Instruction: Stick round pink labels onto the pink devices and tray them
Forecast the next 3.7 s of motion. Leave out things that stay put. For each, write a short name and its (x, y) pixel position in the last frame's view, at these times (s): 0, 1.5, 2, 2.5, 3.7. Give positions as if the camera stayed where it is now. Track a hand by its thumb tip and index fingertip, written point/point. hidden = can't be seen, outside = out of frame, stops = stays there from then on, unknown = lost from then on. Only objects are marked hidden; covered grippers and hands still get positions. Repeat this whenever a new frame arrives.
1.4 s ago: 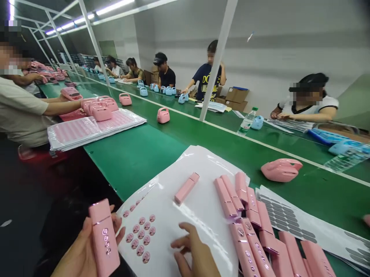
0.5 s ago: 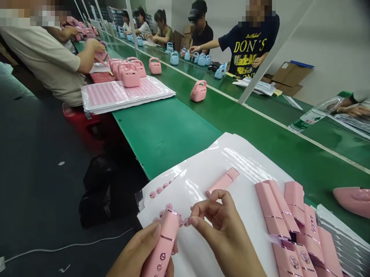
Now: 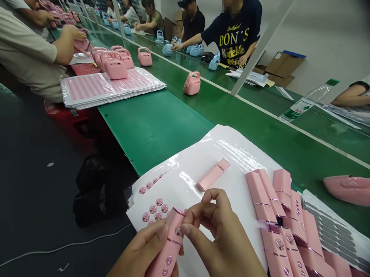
pink stick-shaped device: (168, 248) (245, 225) (262, 191) stops
pink stick-shaped device: (260, 199) (260, 199) (258, 188) (288, 258) outside
left hand: (170, 220)/(182, 238) (231, 197)/(238, 193) (272, 211)/(269, 219) (301, 218)/(312, 235) (280, 248)/(294, 264)
right hand: (187, 225)/(202, 210) (173, 219)/(159, 198) unknown

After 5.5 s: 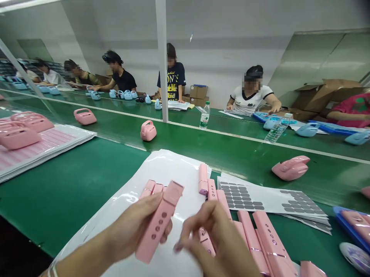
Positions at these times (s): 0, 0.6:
pink stick-shaped device: (159, 222) (164, 254)
round pink label: (177, 249) (176, 228)
left hand: (164, 192)/(172, 207) (165, 226)/(178, 231)
right hand: (183, 245)/(194, 234) (186, 220)/(196, 214)

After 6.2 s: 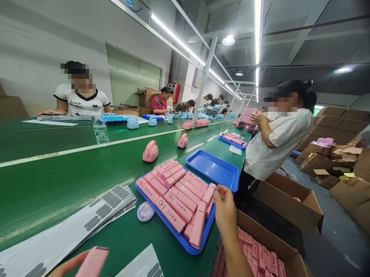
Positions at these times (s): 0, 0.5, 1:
right hand: (212, 191)/(211, 188) (181, 191)/(179, 182) (188, 178)/(189, 174)

